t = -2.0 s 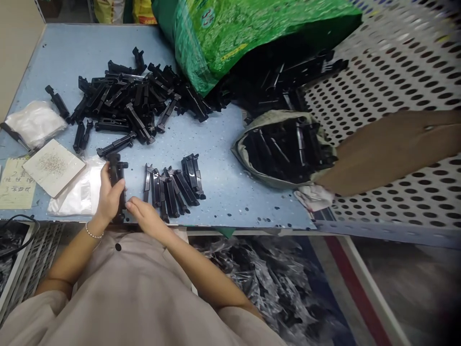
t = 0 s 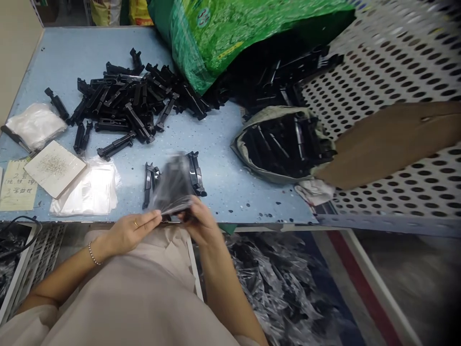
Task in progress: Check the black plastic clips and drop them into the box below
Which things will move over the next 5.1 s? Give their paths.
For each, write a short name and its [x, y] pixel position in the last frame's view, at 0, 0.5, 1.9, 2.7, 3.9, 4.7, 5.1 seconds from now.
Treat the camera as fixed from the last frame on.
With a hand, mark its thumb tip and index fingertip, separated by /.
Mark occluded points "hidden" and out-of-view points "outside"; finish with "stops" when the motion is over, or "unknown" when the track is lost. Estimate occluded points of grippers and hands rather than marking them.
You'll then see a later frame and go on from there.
black plastic clip set: [150, 185] [150, 185] [114, 181] [153, 180] hidden hidden hidden
black plastic clip set: [168, 193] [168, 193] [168, 193] [168, 193] [168, 193] [155, 184] [160, 180]
small clear plastic bag: hidden [100, 183] [102, 196] [127, 188] hidden hidden hidden
small clear plastic bag: hidden hidden hidden hidden [127, 181] [140, 199] [140, 181]
left hand: [142, 226]/[159, 216] [107, 195]/[103, 192] [102, 194]/[95, 195] [113, 192]/[120, 188] [126, 199]/[129, 194] [145, 191]/[140, 193] [138, 184]/[140, 187]
right hand: [193, 204]/[187, 199] [344, 264]/[335, 263] [119, 190]/[120, 191] [153, 191]/[157, 194] [370, 268]/[370, 287] [160, 194]/[155, 191] [162, 191]/[159, 190]

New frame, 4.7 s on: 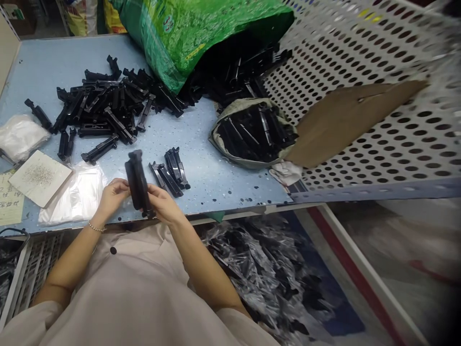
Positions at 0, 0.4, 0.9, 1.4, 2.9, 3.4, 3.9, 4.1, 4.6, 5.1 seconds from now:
black plastic clip set: [138, 184] [143, 179] [142, 175] [142, 177] [302, 248] hidden hidden hidden hidden hidden
black plastic clip set: [166, 180] [166, 180] [166, 180] [166, 180] [166, 180] [166, 180] [125, 183] [98, 184] [119, 207] [126, 195]
small clear plastic bag: [126, 199] [125, 182] [128, 187] [130, 196] [326, 237] hidden hidden hidden hidden hidden
small clear plastic bag: hidden hidden hidden hidden hidden [88, 184] [88, 193] [90, 198] [96, 182] [114, 184]
left hand: [131, 191]/[127, 193] [124, 185]/[126, 188] [123, 184]/[126, 184] [124, 189]/[134, 188] [134, 210]/[144, 199] [97, 195]/[91, 192] [86, 194]/[83, 195] [91, 197]/[88, 199] [92, 192]/[98, 183] [113, 212]/[120, 196]
right hand: [143, 192]/[140, 190] [145, 189]/[144, 188] [145, 185]/[144, 187] [144, 187]/[143, 188] [304, 238]/[309, 246] [194, 193]/[193, 190] [127, 196]/[126, 193] [102, 195]/[102, 195] [123, 215]/[119, 202] [125, 202]/[124, 185]

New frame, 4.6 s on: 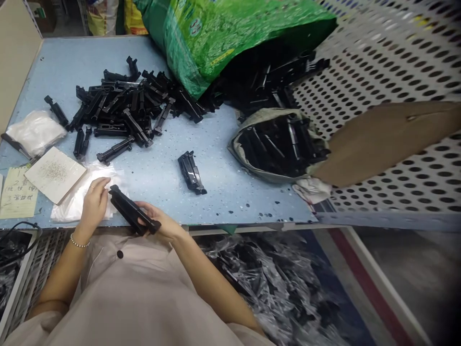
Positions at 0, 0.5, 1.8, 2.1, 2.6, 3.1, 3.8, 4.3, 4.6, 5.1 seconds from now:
black plastic clip set: [133, 210] [142, 199] hidden hidden hidden hidden hidden hidden hidden hidden
black plastic clip set: [192, 173] [192, 173] [192, 173] [192, 173] [190, 180] [143, 185] [181, 182] [171, 210] [170, 198] [320, 256]
small clear plastic bag: [109, 183] [128, 186] hidden hidden hidden hidden hidden hidden hidden hidden
small clear plastic bag: hidden hidden [114, 188] [106, 182] [105, 183] [131, 202] [151, 188] [169, 170] [174, 180] [348, 249]
left hand: [105, 192]/[112, 183] [125, 215]/[135, 199] [116, 193]/[117, 188] [126, 189]/[121, 189] [123, 193]/[120, 194] [135, 194]/[126, 192] [131, 191]/[139, 187] [154, 201]/[157, 185] [157, 208]/[164, 194] [141, 195]/[146, 179]
right hand: [137, 219]/[131, 205] [139, 206]/[137, 187] unknown

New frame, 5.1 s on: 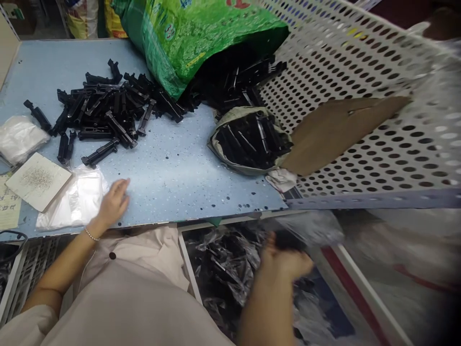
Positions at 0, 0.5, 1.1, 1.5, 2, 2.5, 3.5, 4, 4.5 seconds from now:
black plastic clip set: [99, 153] [104, 150] [135, 189] [119, 190] [137, 194] stops
black plastic clip set: [120, 130] [120, 130] [120, 130] [120, 130] [118, 130] [114, 181] [138, 202] stops
black plastic clip set: [145, 117] [145, 117] [145, 117] [145, 117] [145, 117] [145, 117] [142, 122] [118, 178] [110, 177]
left hand: [128, 196]/[131, 180] [104, 156]/[103, 149] [135, 197]/[129, 170] [119, 179]/[116, 167] [129, 183]/[127, 179] [120, 181]/[121, 168] [125, 178]/[121, 168] [128, 176]/[120, 159] [114, 172]/[117, 170]

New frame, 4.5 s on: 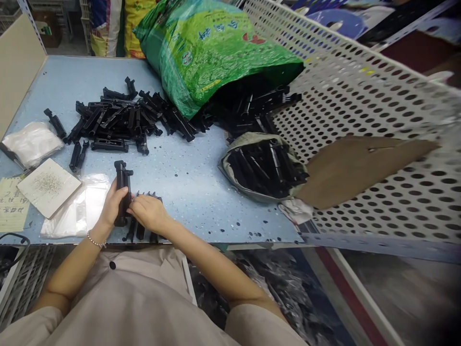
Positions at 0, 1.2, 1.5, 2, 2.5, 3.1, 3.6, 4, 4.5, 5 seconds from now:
black plastic clip set: [154, 220] [154, 220] [154, 220] [154, 220] [154, 220] [154, 220] [154, 220] [198, 210] [213, 214] [213, 214]
black plastic clip set: [137, 231] [137, 231] [137, 231] [137, 231] [137, 231] [137, 231] [137, 231] [171, 215] [185, 199] [185, 199]
black plastic clip set: [122, 192] hidden hidden [135, 214] [135, 214] [135, 214] [135, 214] [159, 212] [172, 204] [172, 204]
black plastic clip set: hidden [136, 193] [126, 197] [112, 202] [127, 203] [153, 203] stops
black plastic clip set: hidden [158, 136] [158, 136] [158, 136] [145, 174] [140, 209] [139, 212] [138, 213] [137, 241] [112, 199]
left hand: [125, 186]/[127, 183] [145, 188]/[145, 183] [130, 183]/[132, 185] [119, 192]/[112, 182] [136, 186]/[133, 173] [142, 192]/[144, 206] unknown
right hand: [126, 211]/[132, 212] [151, 184]/[147, 188] [138, 188]/[136, 201] [148, 157]/[150, 152] [155, 181]/[152, 187] [147, 180]/[146, 184] [137, 216]/[134, 216] [162, 201]/[155, 195] [156, 236]/[145, 223] [120, 213]/[117, 209]

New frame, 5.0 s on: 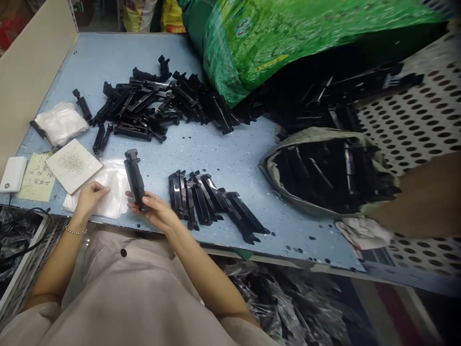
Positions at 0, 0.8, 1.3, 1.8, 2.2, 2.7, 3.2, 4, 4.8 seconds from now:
black plastic clip set: [135, 180] [118, 183] [154, 192] [166, 181] [183, 182] [188, 185] [195, 186] [184, 197] outside
small clear plastic bag: [110, 191] [111, 199] [128, 194] [143, 196] [153, 187] [156, 198] [153, 199] [179, 183] outside
small clear plastic bag: hidden hidden hidden hidden hidden hidden hidden [149, 190] [169, 208]
left hand: [111, 188]/[107, 191] [116, 193]/[111, 193] [114, 194]/[121, 183] [144, 196]/[144, 189] [154, 196]/[150, 181] [142, 187]/[148, 184] [139, 192]/[147, 187] [153, 213]/[165, 207] [152, 198]/[150, 180]
right hand: [139, 198]/[135, 194] [134, 199]/[134, 196] [165, 208]/[159, 209] [173, 194]/[158, 195] [185, 197]/[168, 193] [185, 200]/[167, 196] [191, 207]/[173, 205] [170, 207]/[171, 201] outside

